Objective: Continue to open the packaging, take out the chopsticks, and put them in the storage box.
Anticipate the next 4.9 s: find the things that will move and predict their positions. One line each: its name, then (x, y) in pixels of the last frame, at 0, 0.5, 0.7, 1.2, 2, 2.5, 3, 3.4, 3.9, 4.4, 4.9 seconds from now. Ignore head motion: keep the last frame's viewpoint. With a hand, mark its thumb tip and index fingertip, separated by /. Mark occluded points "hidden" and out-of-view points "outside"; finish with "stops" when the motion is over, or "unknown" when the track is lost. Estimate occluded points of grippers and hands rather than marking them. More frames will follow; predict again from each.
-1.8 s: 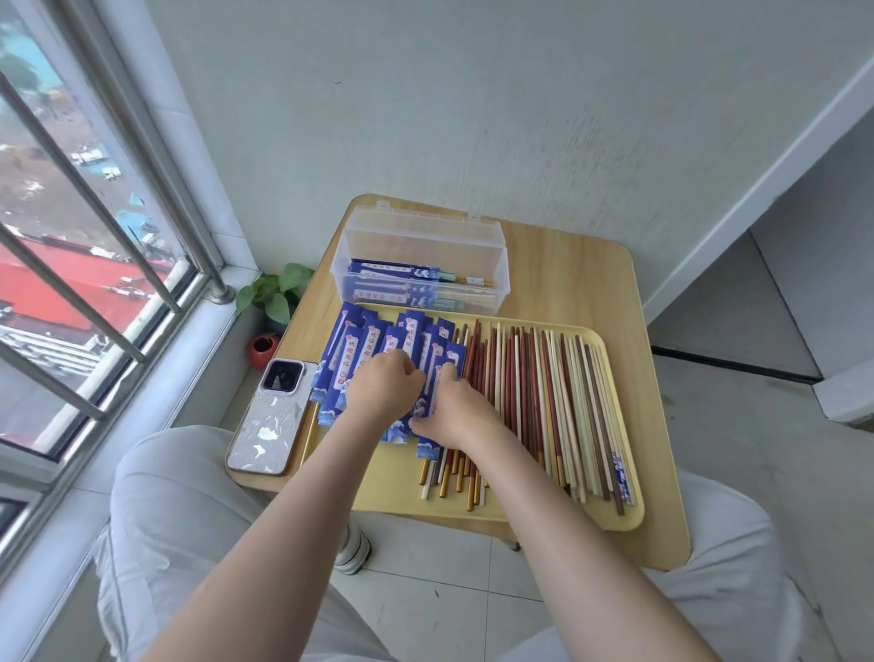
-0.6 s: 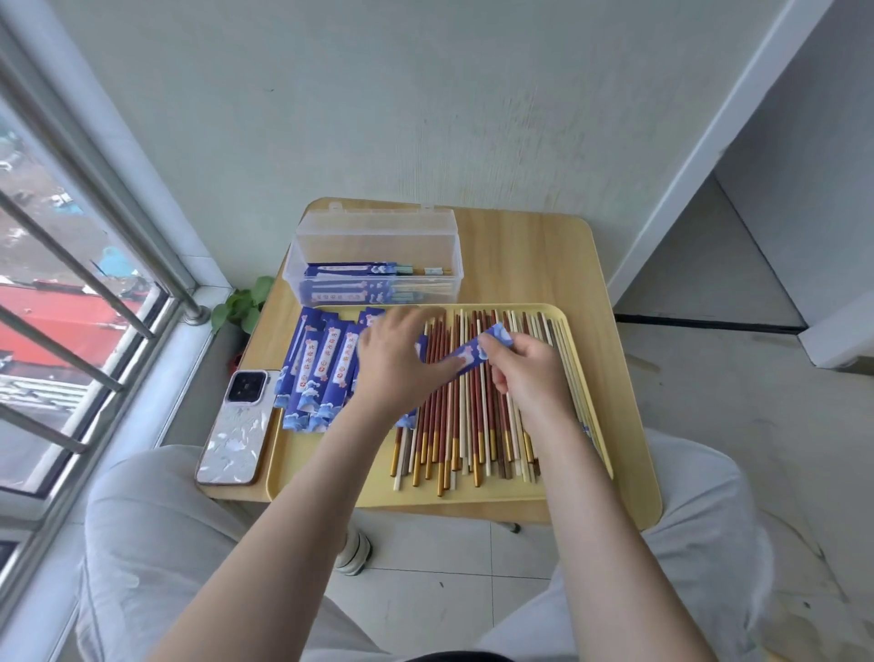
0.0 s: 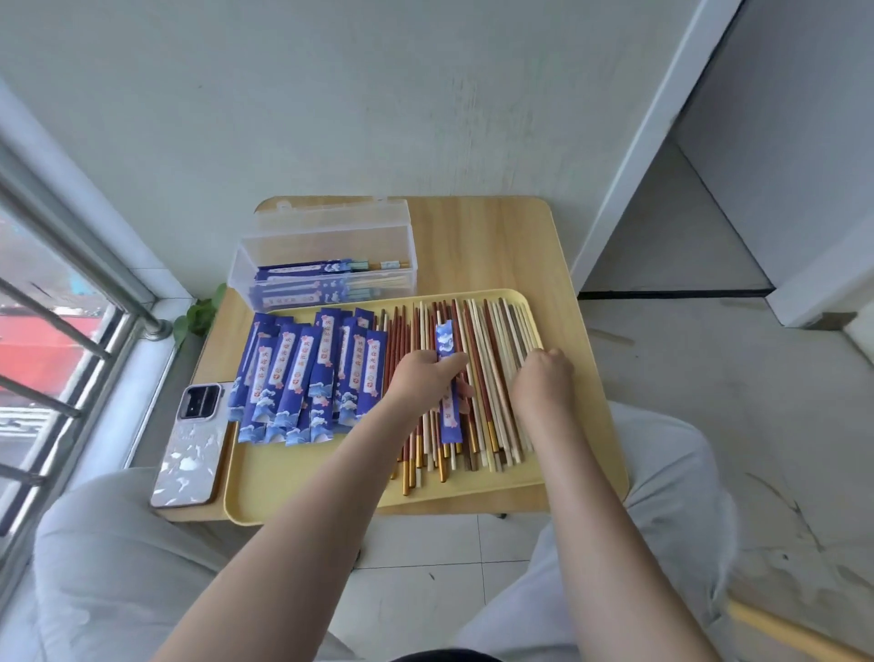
blue paper chopstick sleeve: (448, 382) (458, 385) (490, 384) (483, 390) (393, 395) (408, 370) (428, 394) (466, 415) (465, 416) (463, 390) (384, 382)
blue-patterned bamboo chopstick: (531, 355) (537, 361) (535, 357) (529, 374) (493, 281) (484, 273) (446, 339) (466, 371) (468, 372) (457, 333) (380, 327)
blue-patterned bamboo chopstick: hidden hidden hidden hidden hidden hidden (539, 359) (547, 366) (546, 367) (482, 372) (464, 279)
left hand: (463, 360)/(458, 375) (477, 363)/(466, 377) (513, 361)/(496, 382) (505, 367)/(494, 383) (431, 364)/(415, 377) (438, 373)/(421, 383) (452, 348)/(453, 355) (476, 378)/(477, 377) (474, 376)/(474, 377) (462, 347)/(471, 357) (387, 335)/(397, 337)
right hand: (534, 370)/(534, 364) (541, 367)/(542, 362) (538, 372)/(538, 372) (530, 371)/(530, 374) (483, 298)/(471, 301) (470, 287)/(455, 302) (525, 337)/(519, 339) (545, 378)/(540, 372) (554, 381)/(543, 381) (471, 352)/(478, 346) (462, 290)/(450, 286)

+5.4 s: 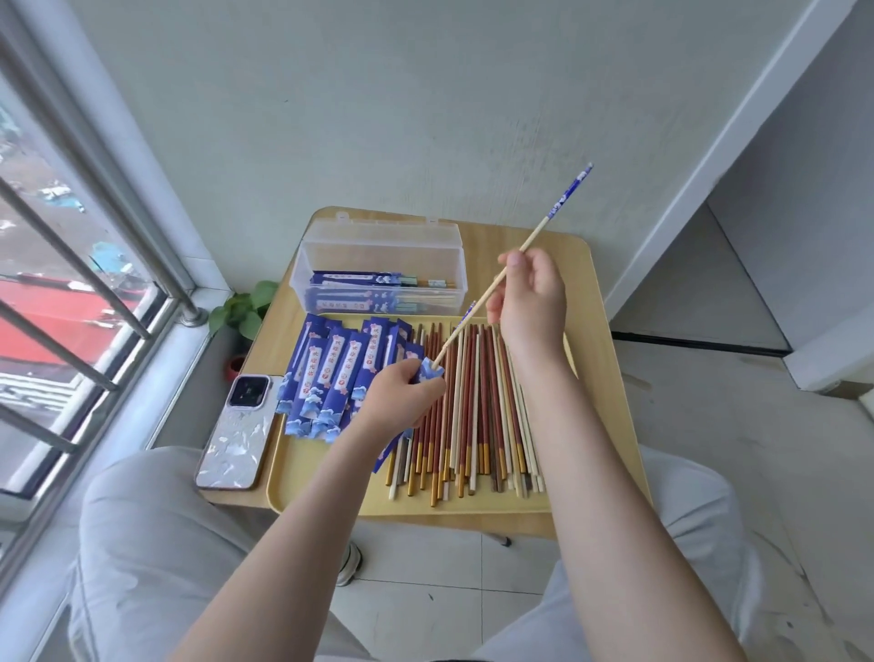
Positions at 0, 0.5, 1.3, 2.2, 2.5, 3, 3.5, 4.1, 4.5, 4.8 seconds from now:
blue paper chopstick sleeve: (404, 416) (407, 404) (388, 297) (358, 293) stops
blue-patterned bamboo chopstick: (432, 369) (439, 352) (409, 294) (393, 294) stops
blue-patterned bamboo chopstick: (511, 266) (469, 302) (410, 297) (394, 297) stops
blue paper chopstick sleeve: hidden hidden (393, 367) (393, 367) (393, 367) (405, 371) (397, 359) (420, 366) stops
left hand: (438, 386)/(428, 389) (444, 376)/(434, 379) (403, 298)/(388, 306) (386, 282)/(373, 282) (337, 339)/(328, 349) (352, 353)/(341, 359) (400, 348)/(402, 361) (416, 346)/(413, 357) (417, 360)/(421, 375) (430, 366)/(434, 372)
right hand: (519, 258)/(501, 266) (459, 296)/(496, 252) (476, 261)/(468, 256) (423, 279)/(419, 285) (380, 391)/(397, 390) (408, 375)/(414, 386) (419, 382)/(432, 362) (483, 383)/(483, 390) (501, 395)/(520, 377) (499, 400)/(515, 386)

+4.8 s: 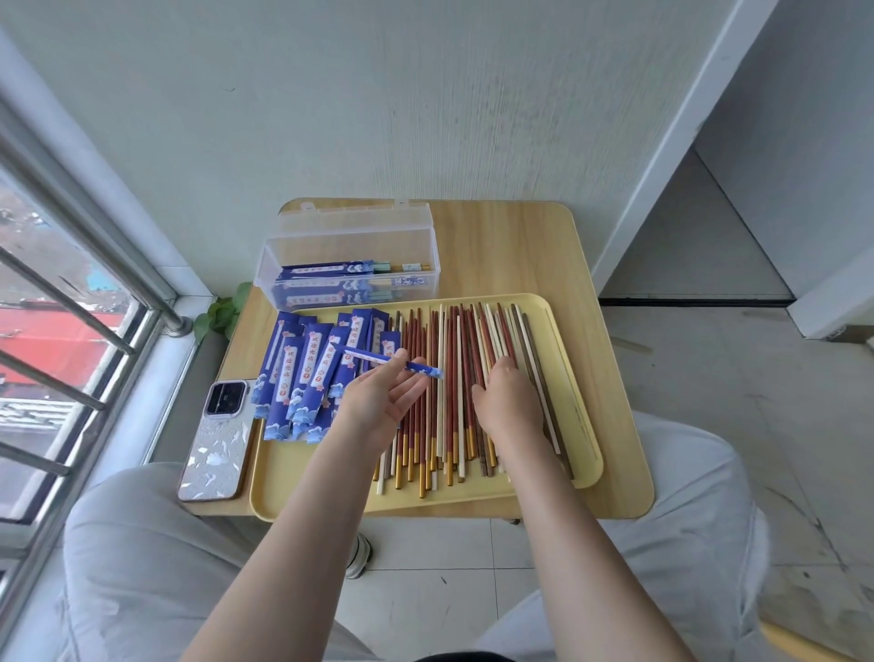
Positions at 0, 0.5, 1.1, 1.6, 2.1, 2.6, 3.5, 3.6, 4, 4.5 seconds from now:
blue paper chopstick sleeve: (393, 362) (400, 368) (398, 368) (343, 347) (318, 361) (395, 357) (410, 414) (416, 419) stops
plain bamboo chopstick: hidden (503, 376) (501, 373) (455, 358) (473, 363) (440, 368) (414, 361) (426, 365) stops
left hand: (406, 354)/(413, 360) (412, 361)/(423, 369) (412, 361)/(423, 369) (367, 342)/(378, 347) (340, 345)/(345, 354) (412, 348)/(417, 361) (418, 367)/(423, 377) (428, 371)/(434, 382) stops
right hand: (485, 382)/(501, 365) (481, 380)/(508, 363) (489, 379)/(501, 366) (473, 366)/(465, 361) (483, 368)/(477, 363) (431, 368)/(432, 354) (466, 396)/(465, 386) (470, 394)/(469, 385) (469, 388)/(482, 365) (463, 396)/(488, 343)

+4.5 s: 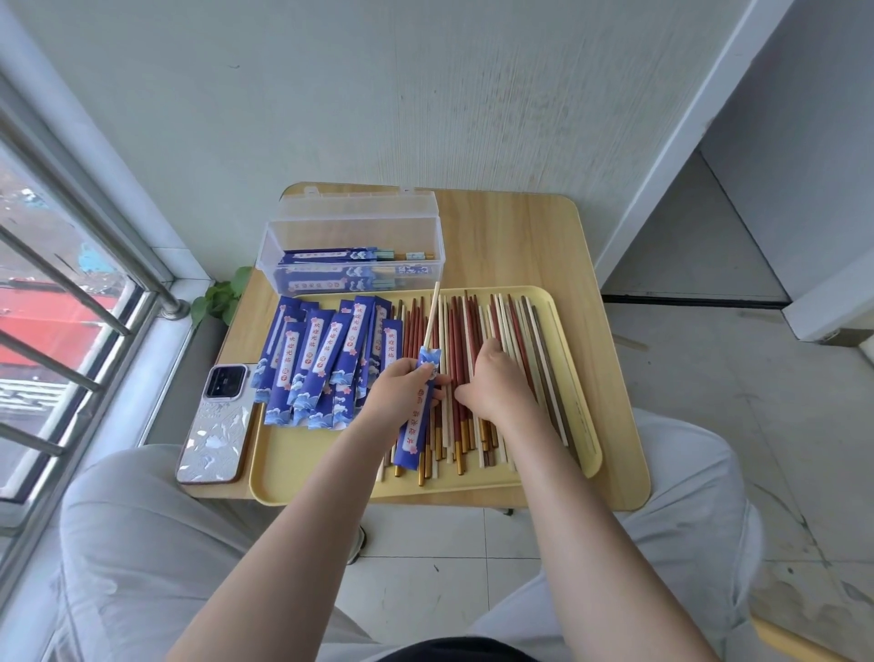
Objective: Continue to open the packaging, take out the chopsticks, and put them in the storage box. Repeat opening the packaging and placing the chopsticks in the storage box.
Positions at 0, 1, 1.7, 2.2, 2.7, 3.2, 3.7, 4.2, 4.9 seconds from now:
blue paper chopstick sleeve: (417, 410) (411, 410) (412, 410) (412, 410) (412, 407) (390, 417) (396, 412) (392, 388) (388, 373)
plain bamboo chopstick: (426, 358) (416, 358) (415, 359) (412, 359) (410, 355) (402, 358) (410, 352) (410, 328) (410, 318)
plain bamboo chopstick: hidden (471, 377) (464, 364) (467, 356) (452, 344) (443, 276) (459, 272) (416, 327) (415, 319)
left hand: (429, 362)/(435, 369) (419, 365)/(425, 372) (418, 367)/(423, 374) (417, 364)/(421, 373) (415, 365)/(422, 372) (394, 374)/(403, 377) (397, 367)/(410, 373) (404, 338)/(411, 350) (413, 319)/(417, 328)
right hand: (465, 387)/(490, 334) (451, 388)/(471, 339) (456, 381)/(458, 377) (453, 377)/(456, 372) (455, 342)/(439, 328) (450, 241)/(439, 267) (466, 246)/(456, 274) (456, 250)/(459, 225) (451, 244)/(449, 248)

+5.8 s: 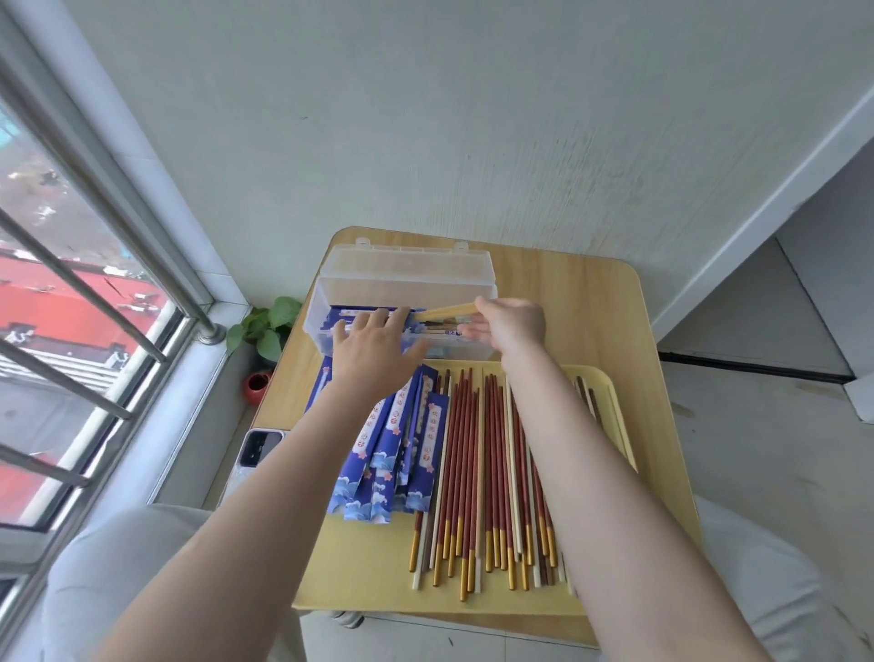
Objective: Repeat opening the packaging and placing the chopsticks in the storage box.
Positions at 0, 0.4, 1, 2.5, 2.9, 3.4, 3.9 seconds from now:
blue paper chopstick sleeve: (414, 423) (414, 423) (414, 428) (480, 441) (456, 448) (452, 453) (449, 466)
plain bamboo chopstick: hidden hidden hidden hidden (513, 464) (513, 458) (513, 442)
left hand: (423, 334)/(402, 303) (411, 325)/(399, 331) (389, 422)/(376, 408) (506, 451)/(495, 435) (476, 452)/(465, 453) (469, 451)/(459, 456) (472, 430)/(479, 436)
right hand: (478, 306)/(482, 308) (486, 304)/(470, 308) (405, 443)/(419, 454) (516, 445)/(511, 426) (511, 469)/(522, 444) (517, 470)/(520, 427) (527, 447)/(507, 436)

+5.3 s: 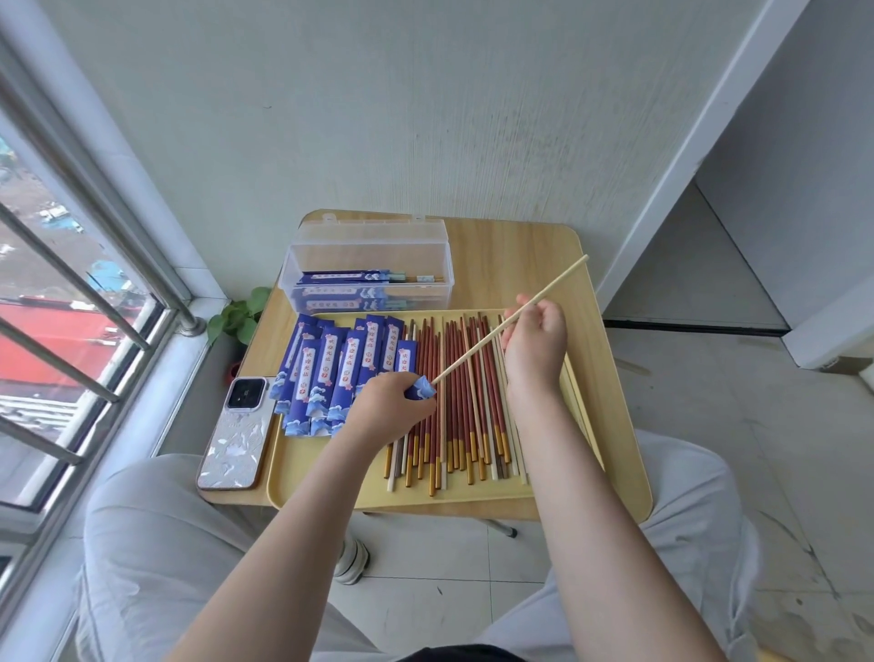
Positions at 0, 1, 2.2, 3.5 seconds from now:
blue paper chopstick sleeve: (410, 392) (423, 434) stops
plain bamboo chopstick: (508, 321) (455, 367) (438, 390) (445, 387)
left hand: (428, 396)/(416, 404) (445, 371)/(446, 386) (435, 388)/(437, 387) (443, 387)/(444, 387)
right hand: (535, 311)/(518, 299) (467, 340)/(480, 312) (479, 390)/(482, 380) (486, 394)/(495, 389)

